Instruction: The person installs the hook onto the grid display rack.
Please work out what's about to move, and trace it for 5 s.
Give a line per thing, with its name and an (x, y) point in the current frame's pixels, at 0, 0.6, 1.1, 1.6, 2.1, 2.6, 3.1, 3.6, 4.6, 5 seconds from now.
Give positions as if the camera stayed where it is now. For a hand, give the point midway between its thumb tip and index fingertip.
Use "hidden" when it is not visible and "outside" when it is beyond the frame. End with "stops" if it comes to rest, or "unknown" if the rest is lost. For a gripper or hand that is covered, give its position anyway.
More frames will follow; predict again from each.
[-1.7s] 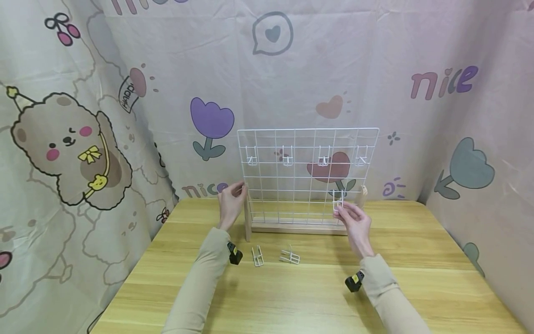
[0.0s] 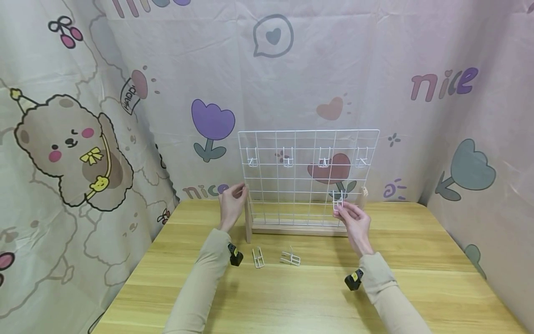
right hand: (335, 206) (335, 207) (335, 208) (334, 210) (332, 213) (307, 237) (288, 251) (287, 255) (291, 265) (291, 267)

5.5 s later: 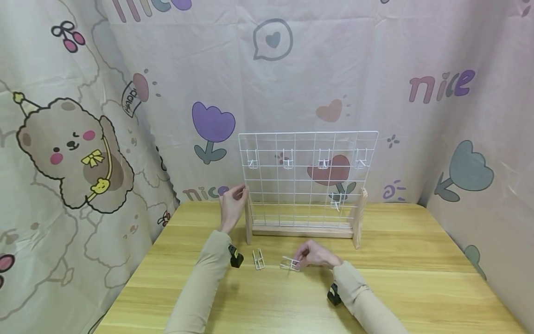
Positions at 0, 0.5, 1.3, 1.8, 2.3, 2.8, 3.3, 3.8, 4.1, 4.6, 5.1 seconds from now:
white wire hook: (290, 263) (290, 264) (292, 261) (292, 258) (292, 248) (294, 237) (297, 225) (299, 215) (301, 208) (303, 202) (303, 199)
right hand: (292, 270) (292, 270) (292, 267) (292, 264) (291, 255) (291, 243) (294, 231) (296, 221) (297, 214) (299, 207) (299, 204)

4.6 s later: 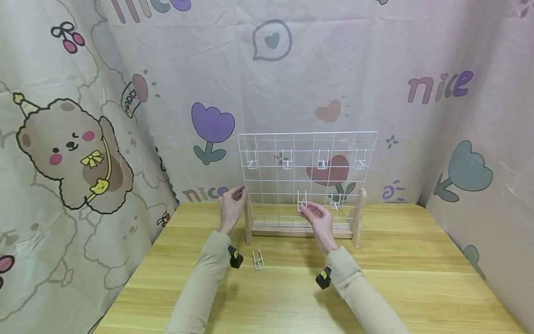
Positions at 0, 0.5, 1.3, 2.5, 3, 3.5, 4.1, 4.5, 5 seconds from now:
white wire hook: (258, 261) (258, 261) (258, 261) (258, 261) (258, 261) (258, 261) (259, 260) (276, 260) (293, 260)
right hand: (298, 207) (298, 204) (298, 206) (298, 209) (300, 215) (268, 243) (251, 255) (269, 253) (288, 255)

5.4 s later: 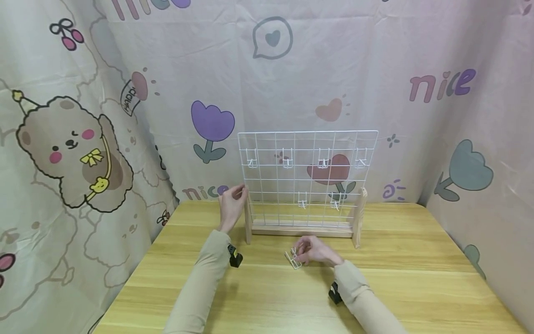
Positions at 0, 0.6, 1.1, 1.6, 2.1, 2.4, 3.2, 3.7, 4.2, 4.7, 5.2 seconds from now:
white wire hook: (293, 259) (293, 259) (292, 259) (293, 260) (292, 261) (292, 261) (287, 254) (285, 240) (280, 225) (278, 214) (274, 207)
right hand: (291, 258) (292, 260) (292, 262) (292, 265) (292, 266) (292, 266) (285, 260) (281, 245) (276, 230) (273, 218) (270, 212)

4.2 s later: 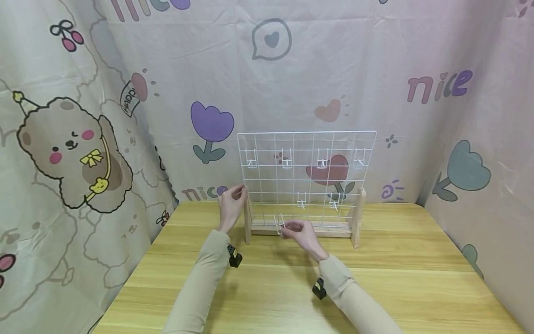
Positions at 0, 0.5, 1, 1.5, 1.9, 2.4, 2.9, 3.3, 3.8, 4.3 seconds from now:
white wire hook: (279, 225) (277, 214) (274, 207) (271, 203) stops
right hand: (276, 230) (273, 218) (270, 212) (266, 207) (265, 202) (265, 205) (266, 207) (266, 210) (269, 217) (285, 230)

